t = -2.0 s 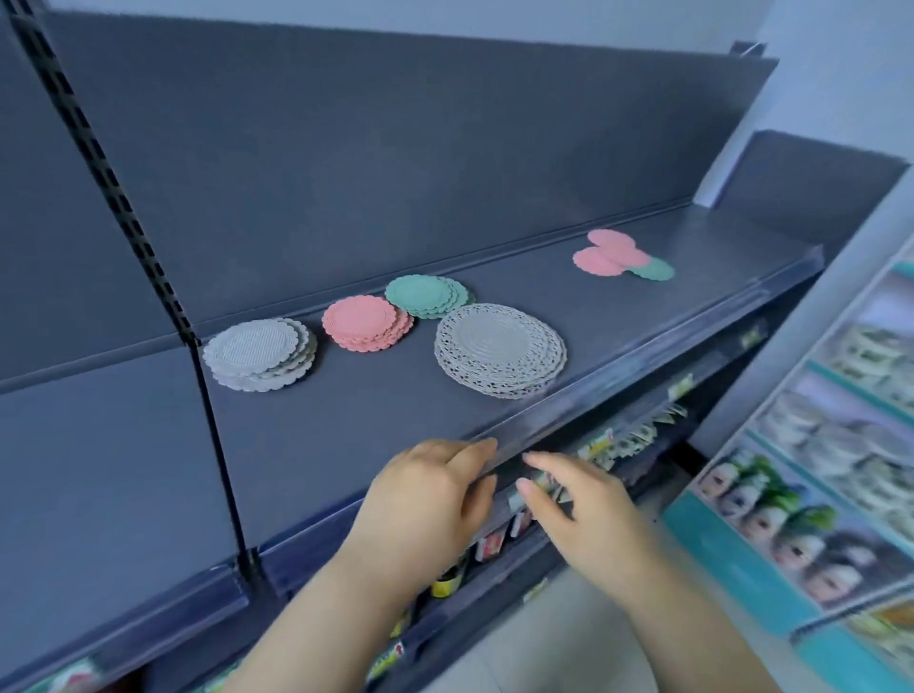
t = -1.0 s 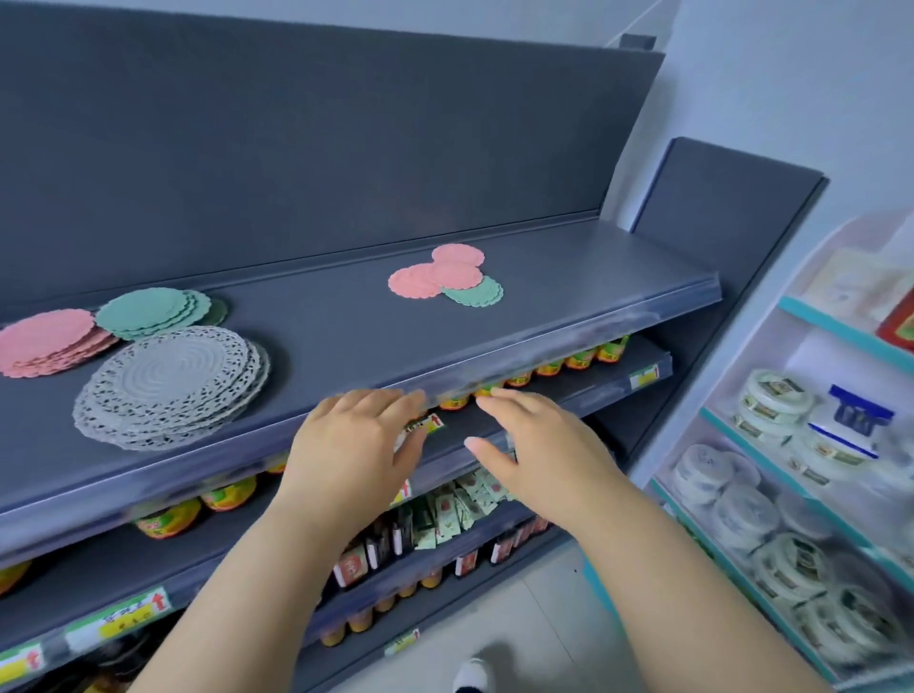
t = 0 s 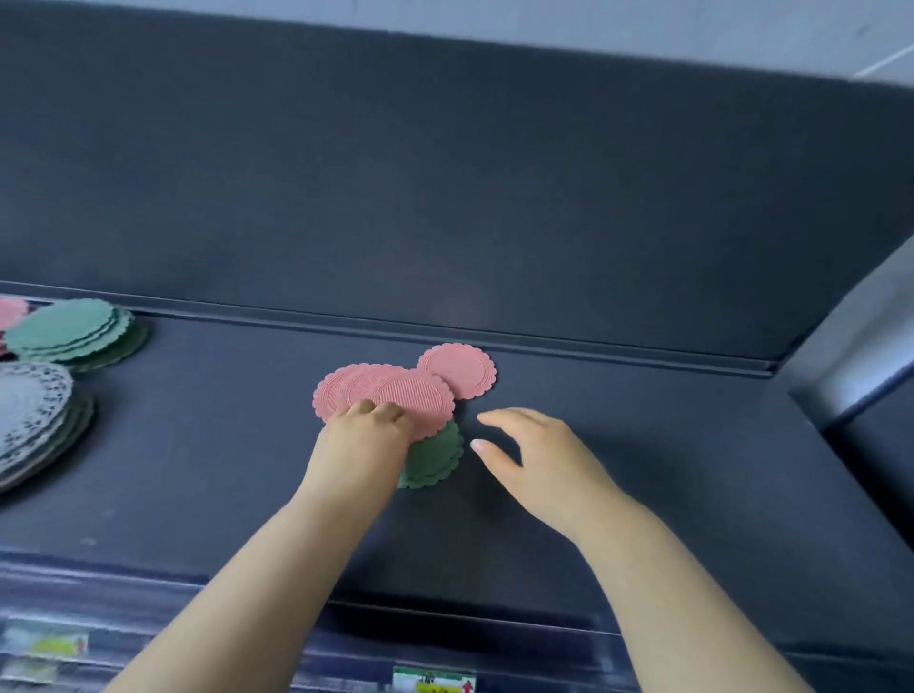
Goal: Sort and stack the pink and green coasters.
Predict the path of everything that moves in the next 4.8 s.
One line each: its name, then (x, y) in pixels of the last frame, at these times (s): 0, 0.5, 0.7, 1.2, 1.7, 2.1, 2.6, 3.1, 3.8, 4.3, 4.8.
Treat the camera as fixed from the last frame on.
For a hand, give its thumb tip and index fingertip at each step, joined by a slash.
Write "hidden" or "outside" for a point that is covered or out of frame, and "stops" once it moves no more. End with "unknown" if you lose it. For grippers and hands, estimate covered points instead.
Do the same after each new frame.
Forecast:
pink scalloped coaster: (410, 402) (346, 426) (346, 443) (385, 430) (420, 417) (379, 418) (328, 444) outside outside outside outside
green scalloped coaster: (427, 453) (402, 437) (407, 438) (444, 447) (559, 425) (527, 397) (424, 421) (107, 593) outside outside outside
left hand: (392, 441)/(418, 413) (301, 472)/(300, 471) (301, 478)/(291, 480) (372, 440)/(371, 442) (404, 438)/(419, 435) (354, 445)/(367, 440) (315, 458)/(314, 452) outside outside outside outside
right hand: (476, 438)/(474, 406) (391, 474)/(382, 423) (398, 456)/(398, 437) (516, 457)/(486, 455) (598, 429)/(592, 433) (556, 401)/(559, 397) (450, 425)/(419, 407) (137, 593)/(84, 585) outside outside outside

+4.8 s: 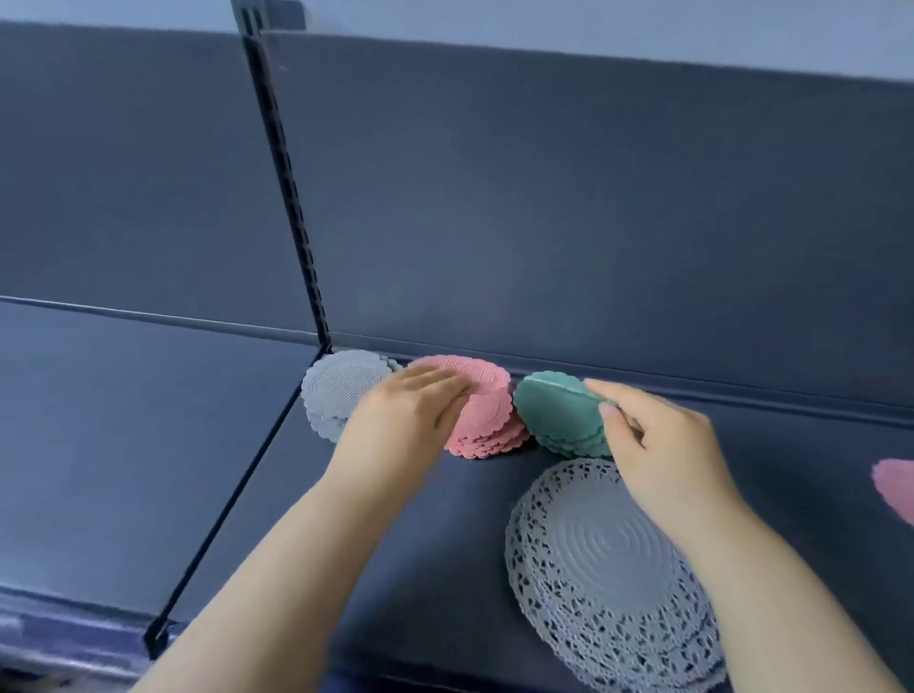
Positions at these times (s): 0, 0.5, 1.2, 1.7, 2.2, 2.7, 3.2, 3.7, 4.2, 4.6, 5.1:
pink scalloped coaster: (460, 379) (468, 397) (463, 390) stops
green scalloped coaster: (574, 394) (551, 398) stops
left hand: (464, 394)/(467, 396) (426, 421)/(468, 412) (515, 495)/(510, 477) outside outside outside outside outside outside outside outside
right hand: (607, 406)/(582, 378) (538, 418)/(545, 386) (567, 501)/(588, 439) outside outside outside outside outside outside outside outside

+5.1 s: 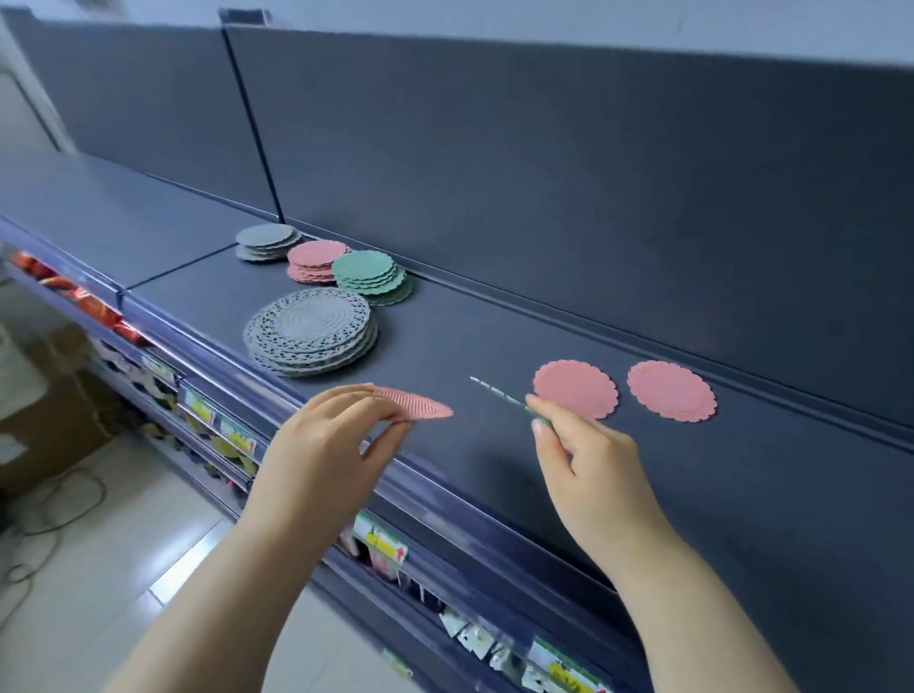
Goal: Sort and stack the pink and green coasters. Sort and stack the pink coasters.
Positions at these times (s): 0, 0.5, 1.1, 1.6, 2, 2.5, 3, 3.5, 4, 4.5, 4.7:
pink scalloped coaster: (408, 404) (170, 384) (205, 259) (259, 227) (322, 254) stops
green scalloped coaster: (510, 399) (283, 386) (329, 253) (340, 255) (359, 263) (365, 268) stops
left hand: (408, 415)/(409, 411) (125, 386)/(139, 392) (177, 249)/(186, 257) (229, 213)/(236, 220) (297, 255)/(319, 242) (283, 267)/(289, 262) (227, 243)/(258, 247) (149, 428)/(206, 422) (192, 671)/(245, 647) (515, 532)/(545, 521) (568, 456)/(575, 452)
right hand: (538, 422)/(522, 392) (274, 401)/(279, 378) (313, 249)/(317, 235) (315, 241)/(326, 232) (323, 246)/(340, 238) (314, 256)/(347, 247) (237, 247)/(272, 237) (153, 445)/(215, 423) outside (541, 644)/(590, 606) (630, 598)/(660, 565)

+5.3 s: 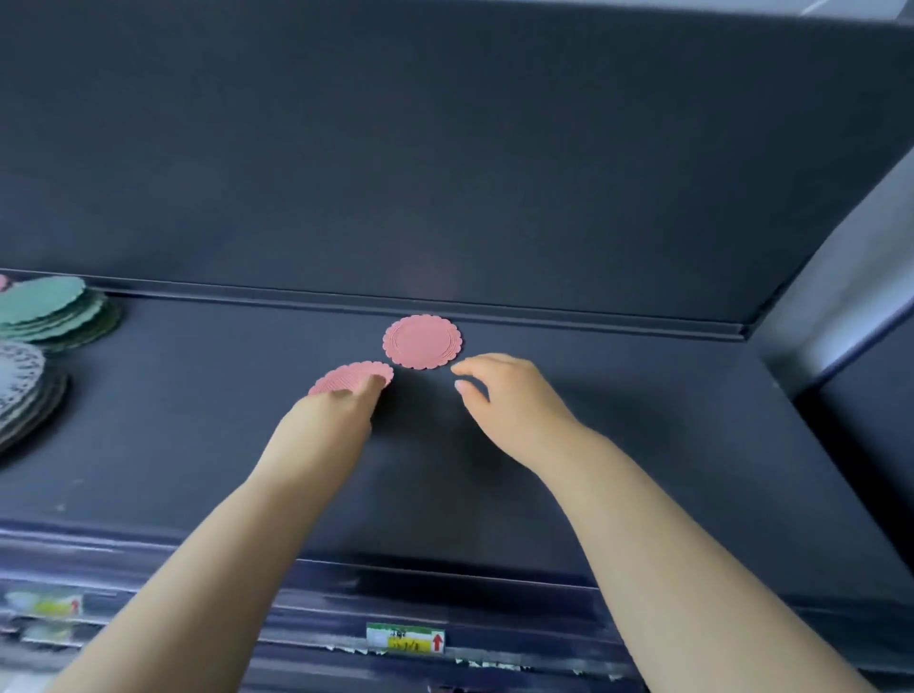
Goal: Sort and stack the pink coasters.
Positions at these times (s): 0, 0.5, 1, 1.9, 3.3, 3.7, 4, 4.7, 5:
pink scalloped coaster: (351, 381) (374, 370) (498, 394) outside outside outside outside stops
pink scalloped coaster: (423, 342) (426, 343) (574, 407) outside outside hidden hidden hidden hidden
left hand: (338, 423)/(376, 379) (359, 425)/(386, 392) (457, 459)/(480, 424) outside outside outside outside outside outside
right hand: (463, 376)/(450, 367) (458, 356)/(446, 357) (614, 420)/(609, 421) outside outside outside outside outside outside

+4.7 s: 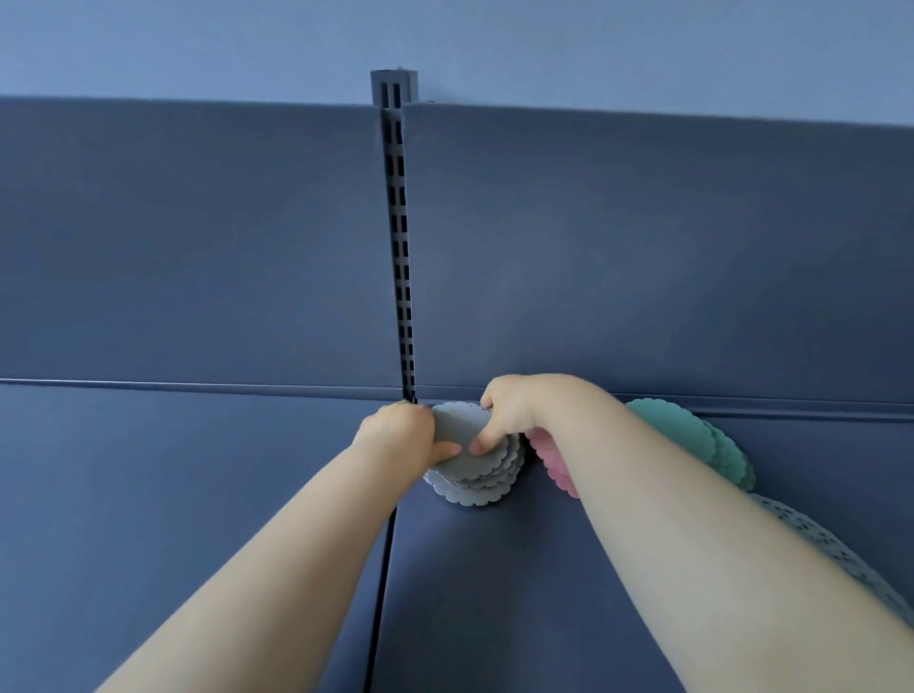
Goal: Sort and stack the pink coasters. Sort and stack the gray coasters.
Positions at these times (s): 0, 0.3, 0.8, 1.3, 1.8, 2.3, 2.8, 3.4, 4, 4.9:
stack of small gray coasters: (471, 451) (473, 448) (470, 442) (458, 458) outside outside outside outside outside hidden
left hand: (456, 440)/(422, 423) (458, 437)/(422, 406) (458, 444)/(429, 408) (426, 471)/(419, 431) outside outside outside outside outside unknown
right hand: (465, 460)/(501, 436) (462, 462)/(492, 434) (464, 459)/(489, 407) (461, 480)/(476, 440) outside unknown

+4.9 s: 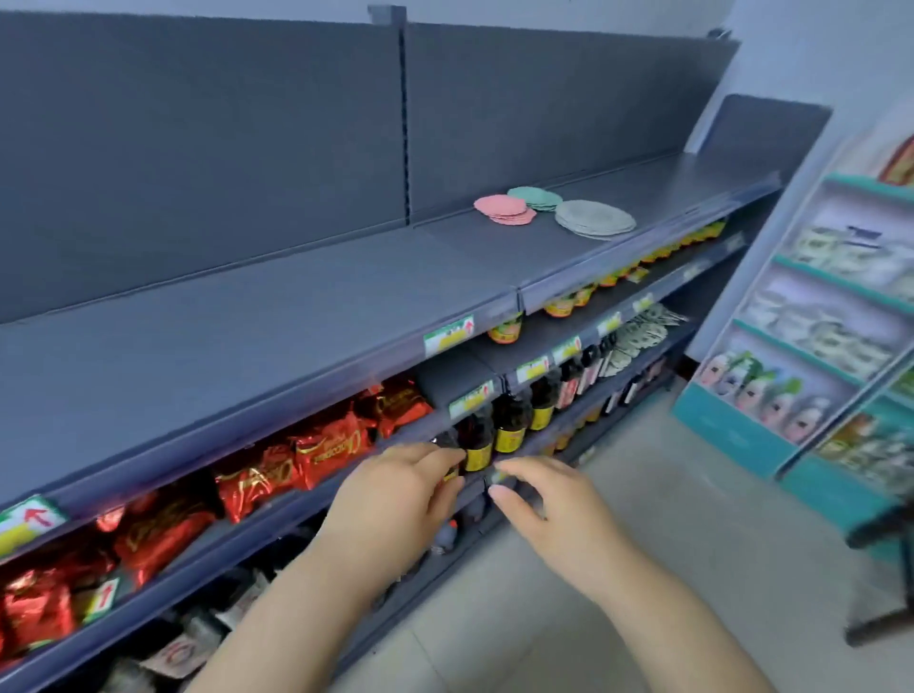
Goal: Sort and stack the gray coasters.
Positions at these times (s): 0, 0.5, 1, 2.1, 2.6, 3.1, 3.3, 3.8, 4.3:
stack of large gray lace coasters: (594, 217) (594, 217) (594, 217) (597, 228) (599, 222) (598, 221) (599, 217) (627, 164) (633, 156)
left hand: (459, 482)/(459, 468) (599, 404)/(599, 391) (655, 286)/(656, 277) (601, 220)/(564, 206) (598, 222)/(557, 210) (599, 218)/(563, 206) (598, 219)/(572, 206) (624, 176)/(631, 147) (639, 160)/(650, 134)
right hand: (489, 484)/(489, 456) (639, 415)/(628, 403) (699, 291)/(688, 287) (601, 212)/(593, 210) (612, 202)/(602, 192) (616, 205)/(595, 196) (615, 201)/(598, 190) (636, 163)/(641, 152) (640, 157)/(638, 148)

